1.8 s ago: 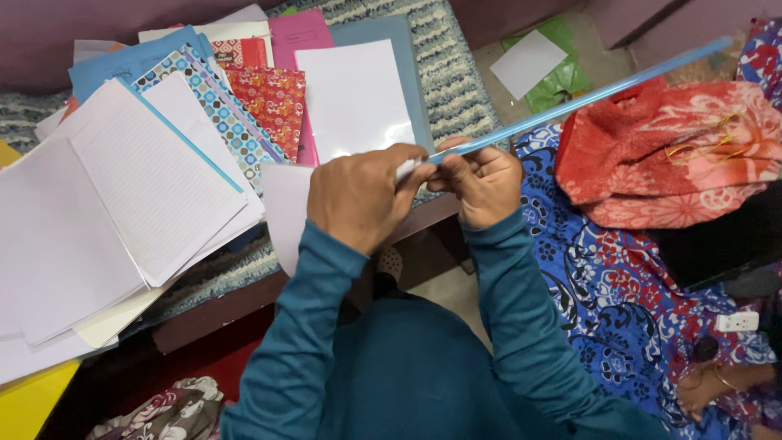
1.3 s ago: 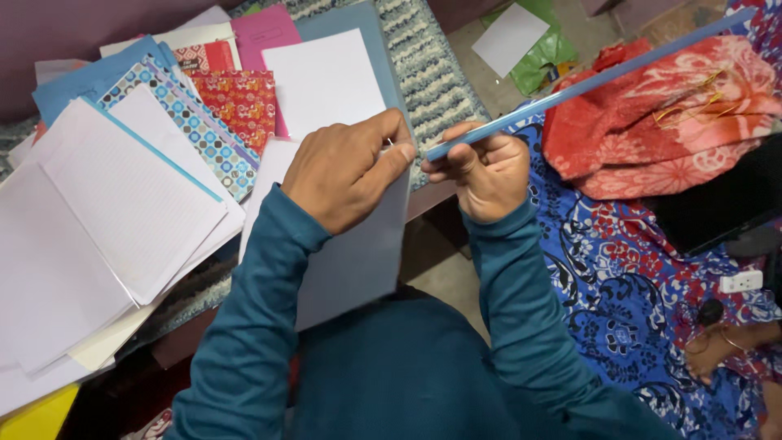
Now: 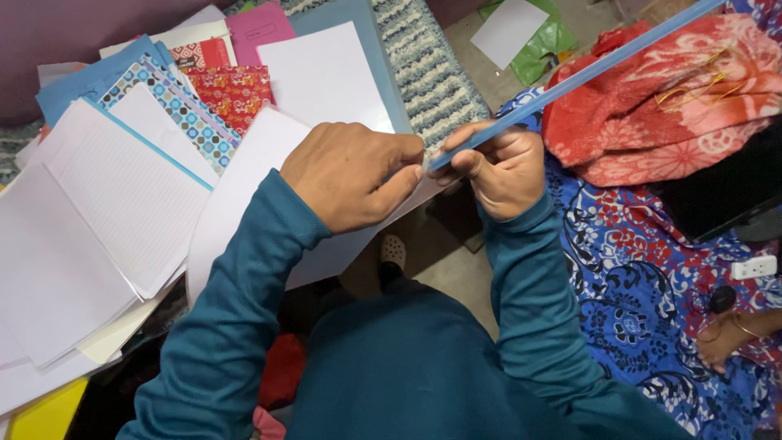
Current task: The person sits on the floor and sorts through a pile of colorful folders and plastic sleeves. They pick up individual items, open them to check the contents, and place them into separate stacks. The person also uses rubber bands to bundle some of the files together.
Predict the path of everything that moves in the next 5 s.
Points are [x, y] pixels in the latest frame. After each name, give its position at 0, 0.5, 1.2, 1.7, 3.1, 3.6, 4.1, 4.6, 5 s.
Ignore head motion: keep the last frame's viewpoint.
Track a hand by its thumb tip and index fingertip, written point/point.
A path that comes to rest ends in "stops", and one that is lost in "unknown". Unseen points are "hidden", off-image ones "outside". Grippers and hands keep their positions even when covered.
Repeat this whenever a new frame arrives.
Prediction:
blue plastic slide bar: [577, 81] [550, 83] [516, 70] [445, 31] [301, 69] [253, 80] [232, 97] [268, 83] [254, 83]
clear file cover with white paper: [250, 189] [264, 183] [263, 182] [269, 180] [300, 173] [270, 198] [236, 213] [212, 193] [119, 195]
left hand: [414, 172]/[400, 174] [412, 161]/[400, 162] [423, 147]/[399, 137] [413, 121]/[396, 117] [219, 81]/[85, 40] [205, 121]/[58, 85] [152, 127]/[47, 87] [69, 108]/[41, 82] [45, 128]/[21, 92]
right hand: [460, 155]/[452, 144] [440, 169]/[435, 162] [430, 167]/[425, 153] [422, 153]/[422, 135] [426, 150]/[425, 133] [427, 158]/[424, 144] [442, 155]/[440, 141] [457, 122]/[464, 81] [418, 112]/[431, 64]

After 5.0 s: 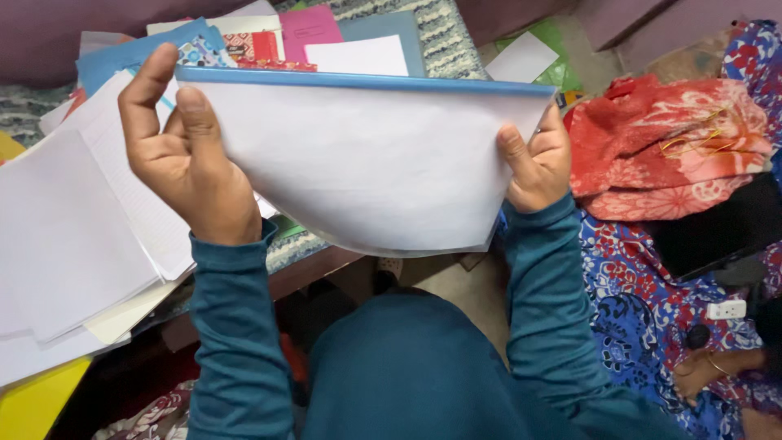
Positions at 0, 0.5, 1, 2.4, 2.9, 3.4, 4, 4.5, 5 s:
blue plastic slide bar: [364, 82] [287, 123] [180, 152] [111, 119] stops
clear file cover with white paper: [373, 161] [300, 213] [232, 175] [206, 132] stops
clear plastic sleeve with white sheets: [67, 238] [67, 238] [67, 238] [78, 256] [86, 245] [192, 201] [199, 189] stops
clear file with pink spine: hidden [2, 334] [2, 334] [2, 334] [2, 334] [2, 334] [25, 325] [49, 321] outside
left hand: [191, 94]/[163, 56] [149, 184]/[131, 152] [146, 249]/[133, 235] [98, 319]/[33, 331] [86, 316]/[44, 318] [38, 327]/outside [56, 327]/[53, 331] [93, 320]/[46, 332] outside
right hand: [503, 129]/[514, 90] [404, 175]/[408, 132] [267, 230]/[273, 203] [147, 275]/[159, 234] [153, 256]/[155, 231] [268, 217]/[275, 195] [269, 221]/[279, 204] [267, 224]/[276, 207] [267, 219]/[270, 206]

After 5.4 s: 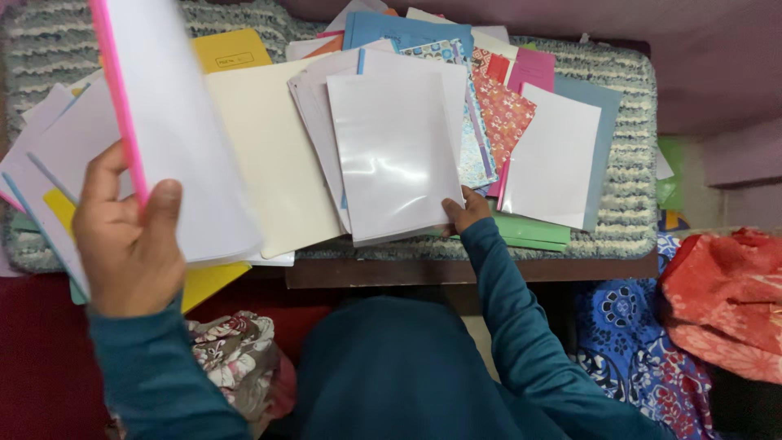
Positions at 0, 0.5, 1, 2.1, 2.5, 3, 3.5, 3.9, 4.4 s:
clear plastic sleeve with white sheets: [393, 156] [368, 122] [334, 84] [334, 84] [334, 84] [334, 84] hidden hidden hidden
clear file with pink spine: [181, 128] [438, 149] [417, 159] [427, 132] stops
clear file with grey-blue spine: [73, 147] [73, 147] [73, 147] [73, 147] [71, 177] [23, 161] [193, 148] [368, 134] [386, 151]
left hand: [176, 184]/[151, 148] [399, 185]/[388, 173] [402, 207]/[376, 195] [124, 236]/[96, 228] [102, 232]/[69, 239] [13, 214]/outside [108, 201]/[105, 161] [309, 178]/[305, 155] [415, 200]/[394, 162]
right hand: [445, 199]/[443, 188] [473, 204]/[465, 186] [469, 191]/[468, 176] [282, 230]/[282, 183] [218, 268]/[203, 206] [211, 236]/[211, 210] [299, 175]/[302, 147] [415, 185]/[431, 167] [503, 210]/[514, 198]

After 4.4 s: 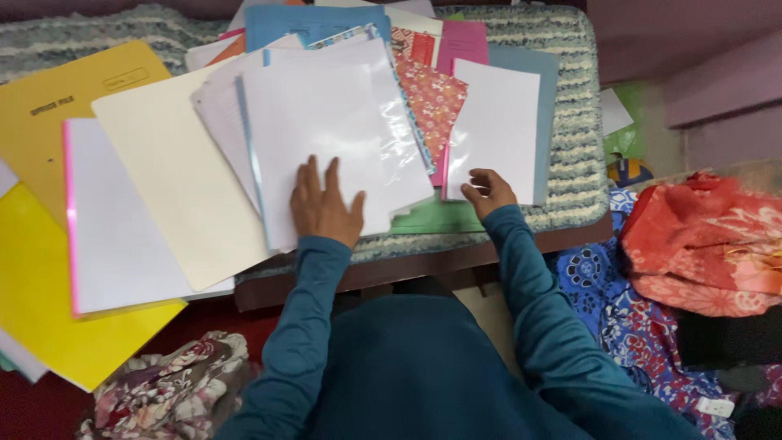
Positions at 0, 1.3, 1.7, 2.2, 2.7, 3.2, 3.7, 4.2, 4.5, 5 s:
clear report cover with white pages: [492, 131] [488, 129] [487, 132] [485, 137] [516, 141] [556, 125] [568, 120] [528, 137] [450, 136] [337, 160]
pink plastic slide bar: [448, 141] [441, 135] [439, 133] [438, 129] [459, 133] [477, 105] [479, 97] [454, 119] [379, 124] [274, 157]
left hand: [362, 195]/[332, 158] [412, 191]/[382, 140] [411, 190]/[380, 139] [410, 189]/[378, 138] [446, 161]/[421, 132] [479, 136]/[487, 127] [470, 140]/[478, 135] [468, 168]/[464, 148] [396, 171]/[393, 154] [278, 195]/[270, 189]
right hand: [463, 187]/[473, 172] [486, 198]/[524, 157] [488, 189]/[535, 158] [512, 164]/[522, 161] [552, 173]/[559, 159] [574, 190]/[571, 164] [575, 181]/[572, 156] [550, 183]/[547, 165] [478, 189]/[483, 164] [370, 191]/[384, 166]

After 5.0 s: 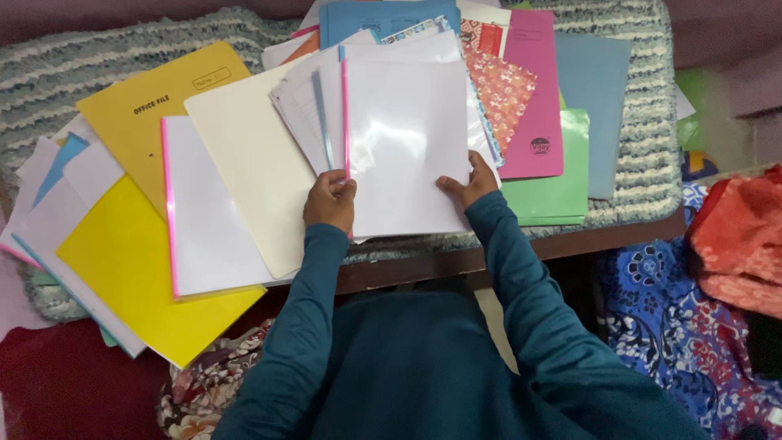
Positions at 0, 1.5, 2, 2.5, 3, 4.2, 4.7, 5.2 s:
clear report cover with white pages: [407, 147] [381, 137] stops
pink plastic slide bar: [346, 144] [322, 139] stops
grey-blue paper folder: [599, 98] [599, 98] [599, 98] [594, 97] [631, 98] [557, 99] [392, 126] [199, 165]
left hand: [352, 182]/[342, 176] [552, 186]/[554, 128] [554, 183]/[570, 134] [549, 185]/[549, 141] [562, 190]/[543, 159] [507, 140]/[480, 110] [363, 196]/[347, 169] [208, 216]/[176, 199]
right hand: [438, 178]/[452, 153] [560, 165]/[569, 164] [577, 132]/[589, 125] [608, 141]/[622, 137] [639, 147]/[651, 129] [612, 151]/[624, 96] [458, 160]/[459, 132] [430, 172]/[453, 144]

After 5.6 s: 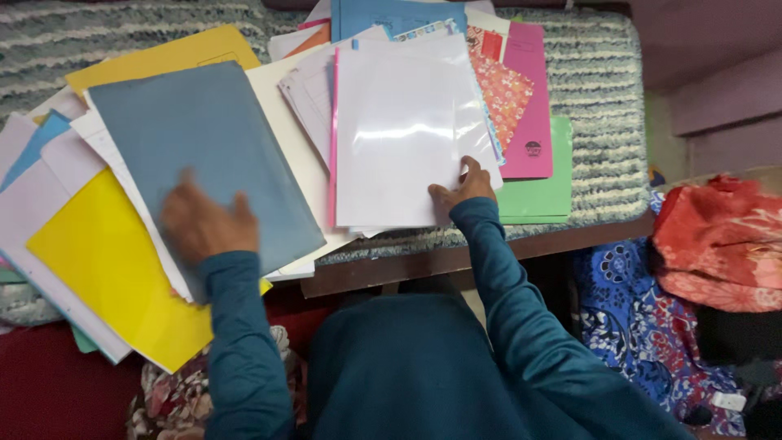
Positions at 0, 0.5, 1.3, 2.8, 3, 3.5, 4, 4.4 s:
clear report cover with white pages: [393, 137] [401, 127] [458, 117] [475, 140] [474, 136] [473, 201] [484, 229] [513, 251]
pink plastic slide bar: [334, 138] [344, 125] [383, 89] [368, 52] [365, 57] [588, 102] [721, 203] [582, 207]
left hand: [240, 197]/[186, 170] [358, 183]/[336, 168] [366, 161]/[371, 177] [391, 144]/[398, 147] [414, 168]/[413, 147] [449, 174]/[448, 157] [475, 200]/[478, 189] [546, 210]/[544, 198]
right hand: [433, 190]/[470, 161] [432, 192]/[450, 159] [495, 162]/[498, 144] [525, 186]/[536, 146] [519, 182]/[542, 142] [568, 163]/[659, 109] outside [569, 218]/[577, 197]

